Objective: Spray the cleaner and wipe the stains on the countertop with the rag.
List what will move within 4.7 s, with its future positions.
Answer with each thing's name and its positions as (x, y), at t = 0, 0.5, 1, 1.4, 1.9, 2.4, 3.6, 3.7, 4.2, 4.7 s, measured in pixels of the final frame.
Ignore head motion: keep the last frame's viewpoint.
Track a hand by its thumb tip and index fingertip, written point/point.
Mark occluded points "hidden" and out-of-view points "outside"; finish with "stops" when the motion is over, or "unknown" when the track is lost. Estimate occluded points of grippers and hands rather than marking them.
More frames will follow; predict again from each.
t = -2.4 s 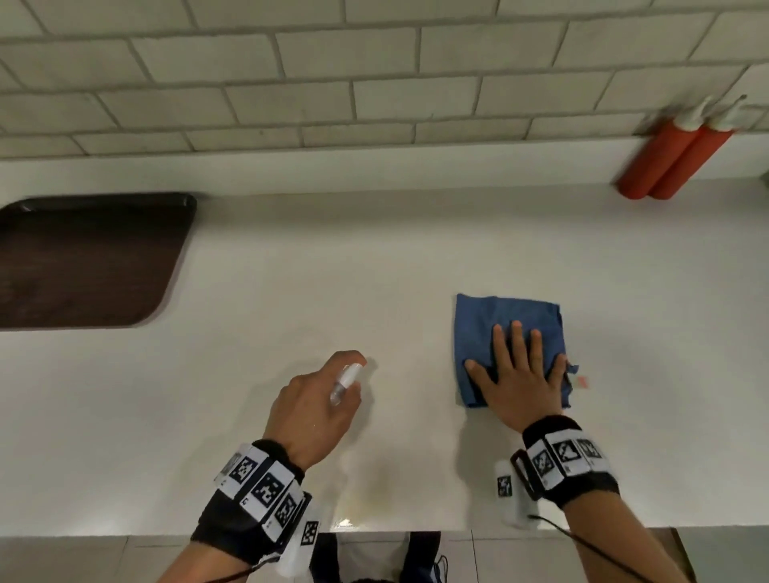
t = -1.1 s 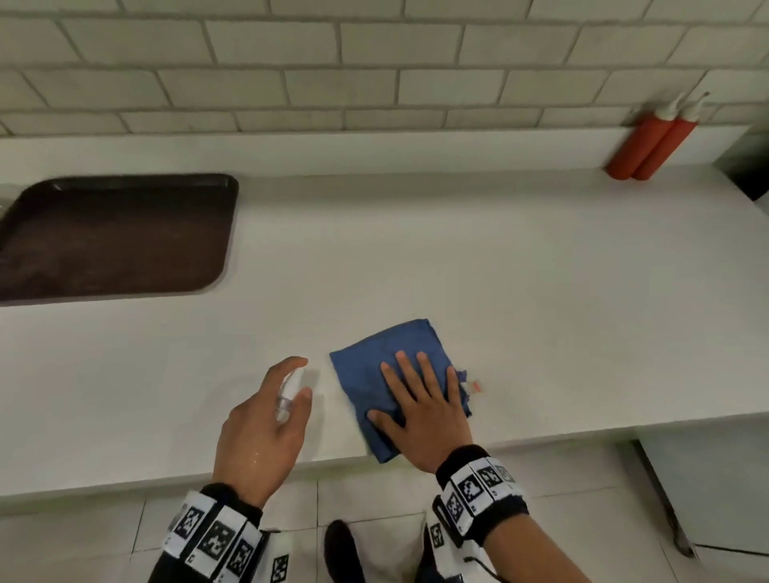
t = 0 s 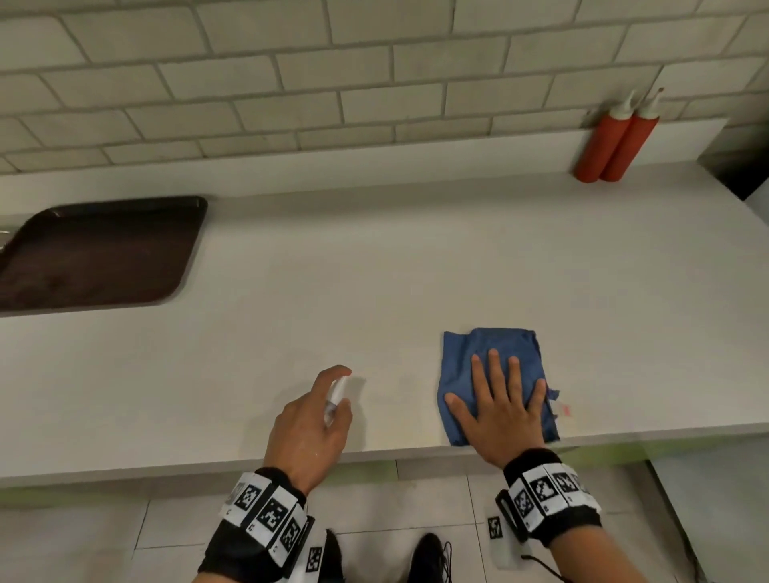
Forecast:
blue rag: (494, 382) (306, 411) (236, 396) (274, 344) (478, 374) (358, 377) (471, 381) (454, 395) (354, 361) (254, 362)
small white spray bottle: (335, 398) (212, 420) (140, 402) (143, 373) (210, 373) (215, 387) (235, 358) (245, 362) (197, 385) (103, 424)
left hand: (345, 399)/(351, 369) (227, 415)/(220, 379) (153, 397)/(152, 365) (156, 368)/(158, 337) (224, 370)/(226, 338) (231, 382)/(233, 361) (251, 354)/(255, 323) (259, 357)/(263, 326) (211, 380)/(211, 349) (121, 414)/(122, 385)
right hand: (450, 395)/(477, 363) (267, 457)/(283, 404) (190, 435)/(213, 382) (244, 365)/(266, 326) (438, 375)/(477, 352) (324, 398)/(348, 364) (429, 383)/(471, 359) (404, 405)/(446, 377) (310, 377)/(340, 340) (224, 382)/(242, 343)

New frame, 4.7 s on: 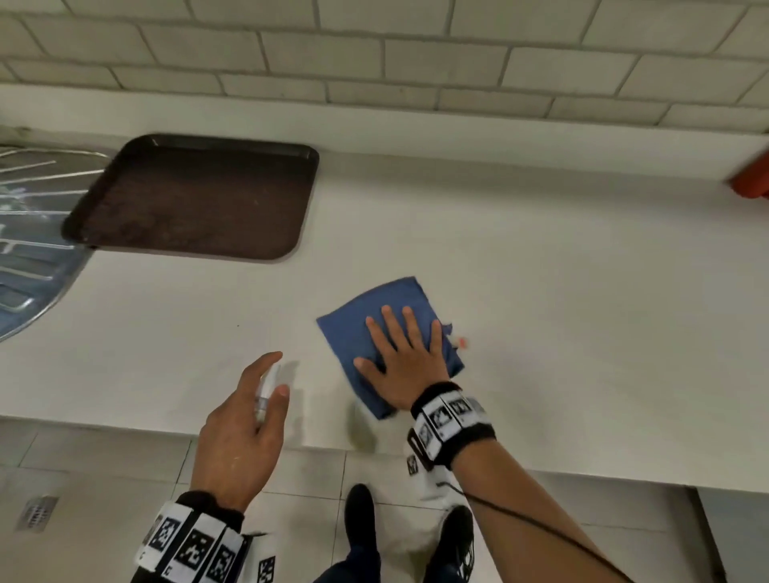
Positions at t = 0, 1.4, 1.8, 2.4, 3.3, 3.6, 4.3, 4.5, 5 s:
blue rag: (387, 343) (683, 366) (655, 401) outside (621, 247) (495, 251) (413, 250) (380, 309) (590, 313)
small white spray bottle: (266, 394) (525, 263) (681, 276) (707, 253) (477, 232) (409, 224) (299, 241) (300, 238) (452, 236)
left hand: (283, 386)/(281, 353) (540, 263)/(543, 233) (699, 276)/(708, 253) (722, 255)/(728, 244) (491, 232)/(492, 211) (424, 222)/(425, 199) (314, 237)/(317, 214) (315, 235)/(319, 211) (464, 237)/(470, 214)
right hand: (359, 360)/(372, 319) (657, 362)/(669, 337) (624, 410)/(636, 383) (734, 338)/(768, 319) (582, 245)/(603, 222) (457, 261)/(467, 233) (368, 253)/(388, 224) (337, 324)/(347, 287) (543, 307)/(563, 278)

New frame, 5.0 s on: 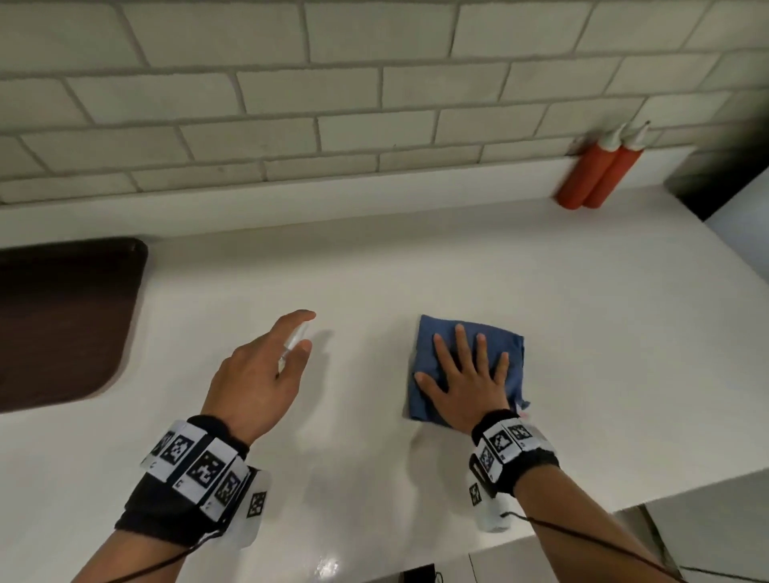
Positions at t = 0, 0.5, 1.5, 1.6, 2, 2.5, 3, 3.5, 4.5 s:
blue rag: (466, 370) (648, 440) (506, 346) (493, 314) (349, 373) (273, 362) (324, 422) (306, 471) (277, 515)
small white spray bottle: (293, 341) (465, 343) (352, 303) (318, 316) (183, 355) (75, 420) (48, 489) (69, 570) (80, 566)
left hand: (305, 342)/(311, 311) (477, 343)/(478, 327) (367, 297)/(362, 275) (332, 309)/(329, 286) (199, 348)/(200, 319) (95, 414)/(94, 389) (69, 474)/(74, 453) (89, 551)/(93, 523) (101, 546)/(106, 507)
right hand: (420, 375)/(438, 336) (597, 433)/(608, 391) (465, 354)/(468, 315) (449, 319)/(460, 286) (297, 402)/(310, 361) (220, 385)/(238, 344) (276, 451)/(294, 387) (240, 522)/(256, 451) (219, 579)/(232, 503)

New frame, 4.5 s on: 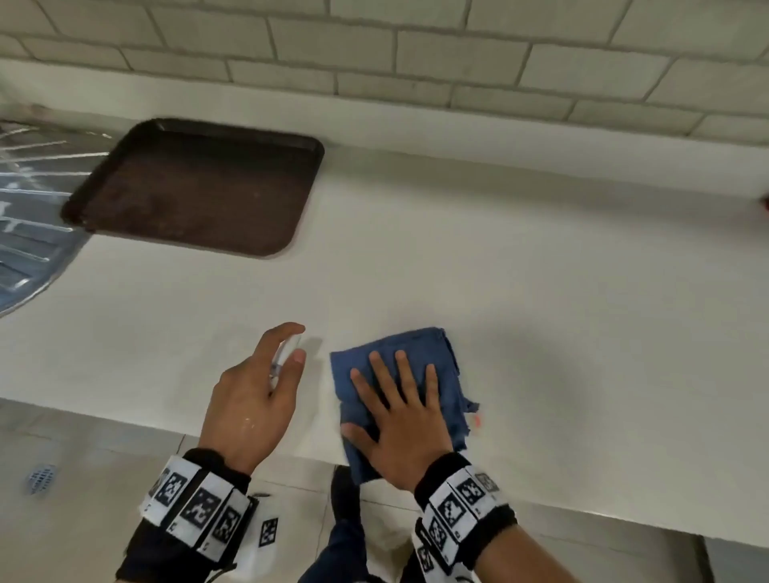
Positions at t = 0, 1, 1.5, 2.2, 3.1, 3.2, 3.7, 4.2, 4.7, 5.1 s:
blue rag: (399, 399) outside (712, 315) (513, 233) (468, 207) (480, 216) (448, 193) (635, 263) (731, 321) (687, 303)
small white spray bottle: (281, 359) (614, 296) (572, 188) (422, 153) (338, 153) (354, 148) (371, 142) (496, 157) (572, 212) (543, 245)
left hand: (298, 351)/(301, 327) (631, 298)/(635, 282) (582, 191)/(585, 184) (436, 153)/(436, 144) (351, 152)/(354, 141) (365, 150)/(370, 134) (378, 148)/(387, 132) (505, 160)/(510, 145) (585, 215)/(592, 201) (552, 245)/(562, 230)
right hand: (348, 425)/(363, 375) (721, 432)/(731, 390) (651, 289)/(677, 271) (474, 234)/(483, 207) (429, 203)/(447, 181) (441, 209)/(460, 187) (411, 194)/(423, 172) (592, 247)/(612, 230) (686, 313)/(688, 280) (634, 296)/(636, 280)

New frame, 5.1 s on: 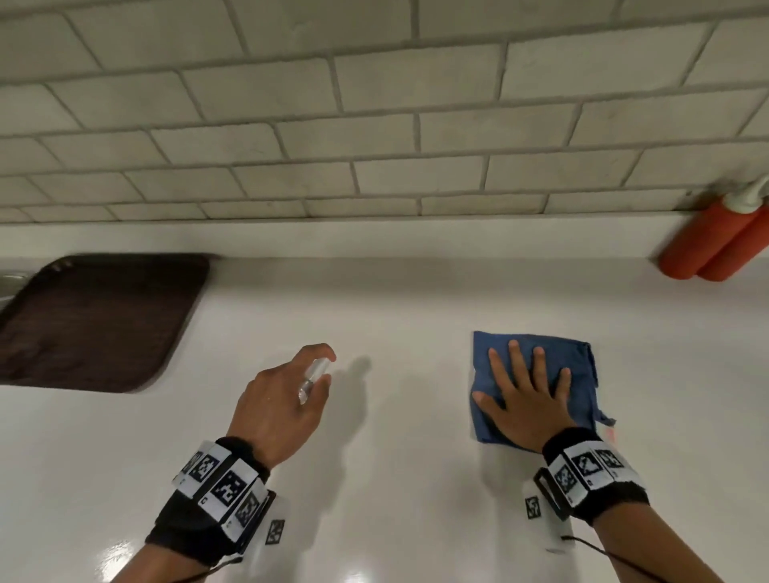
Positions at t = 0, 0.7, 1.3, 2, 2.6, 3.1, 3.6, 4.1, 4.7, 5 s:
blue rag: (533, 387) (336, 343) (236, 384) (416, 491) outside outside (285, 498) (173, 505) (141, 472) (109, 581)
small white spray bottle: (312, 377) (152, 397) (92, 388) (197, 417) (369, 489) (330, 560) (68, 572) outside outside outside
left hand: (326, 374)/(333, 357) (165, 394)/(173, 368) (108, 387)/(111, 360) (215, 414)/(223, 382) (386, 490)/(394, 467) (348, 562)/(358, 536) (91, 558)/(103, 516) outside outside outside
right hand: (473, 390)/(492, 363) (284, 357)/(305, 321) (187, 406)/(211, 360) (358, 500)/(395, 437) outside/(631, 566) outside (216, 518)/(267, 455) (111, 531)/(154, 464) (86, 506)/(116, 444) outside/(65, 575)

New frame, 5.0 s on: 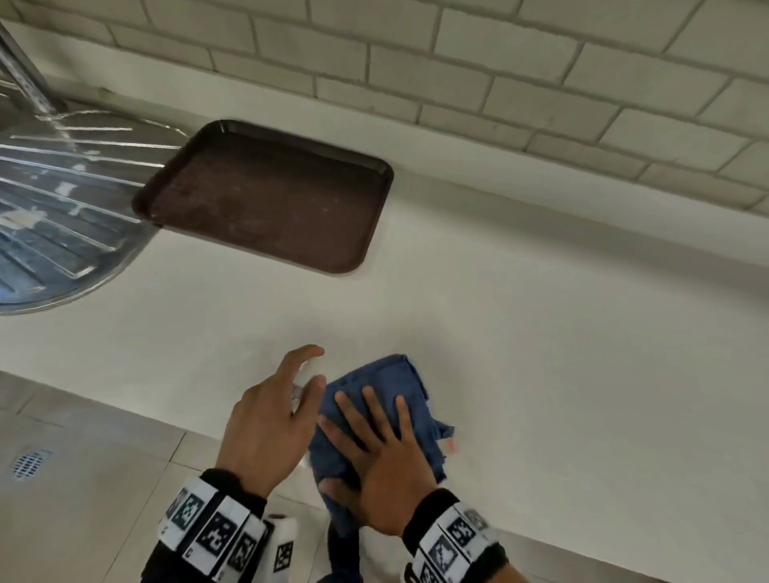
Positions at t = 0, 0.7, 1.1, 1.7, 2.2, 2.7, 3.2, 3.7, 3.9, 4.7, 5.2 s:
blue rag: (375, 433) (742, 573) outside outside (690, 378) (629, 291) (484, 316) (431, 287) (472, 339) outside (659, 527)
small white spray bottle: (300, 385) (574, 412) (735, 375) (706, 278) (623, 253) (539, 221) (416, 228) (379, 226) (426, 232) (613, 380) (525, 429)
left hand: (321, 377)/(323, 348) (592, 419)/(604, 383) (753, 382)/(760, 356) (718, 283)/(721, 266) (634, 254)/(631, 238) (551, 223)/(559, 191) (429, 230)/(433, 205) (393, 229)/(395, 203) (442, 233)/(446, 207) (631, 385)/(630, 353) (543, 430)/(541, 384)
right hand: (324, 479)/(326, 419) (672, 552)/(683, 515) (748, 427)/(768, 404) (718, 331)/(730, 309) (652, 367)/(638, 355) (585, 278)/(599, 258) (446, 319)/(449, 309) (389, 295)/(399, 264) (434, 345)/(438, 332) outside (605, 530)/(603, 485)

